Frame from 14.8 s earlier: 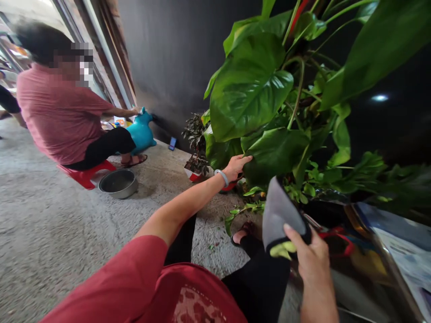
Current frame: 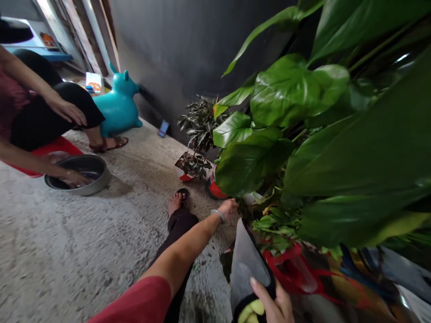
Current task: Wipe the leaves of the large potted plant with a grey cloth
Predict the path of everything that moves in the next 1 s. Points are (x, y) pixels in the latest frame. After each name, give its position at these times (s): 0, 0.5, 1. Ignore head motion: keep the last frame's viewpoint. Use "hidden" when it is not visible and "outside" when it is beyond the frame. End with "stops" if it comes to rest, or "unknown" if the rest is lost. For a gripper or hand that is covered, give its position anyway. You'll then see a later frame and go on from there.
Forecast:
grey cloth with yellow underside: (249, 274) (236, 259) (224, 244)

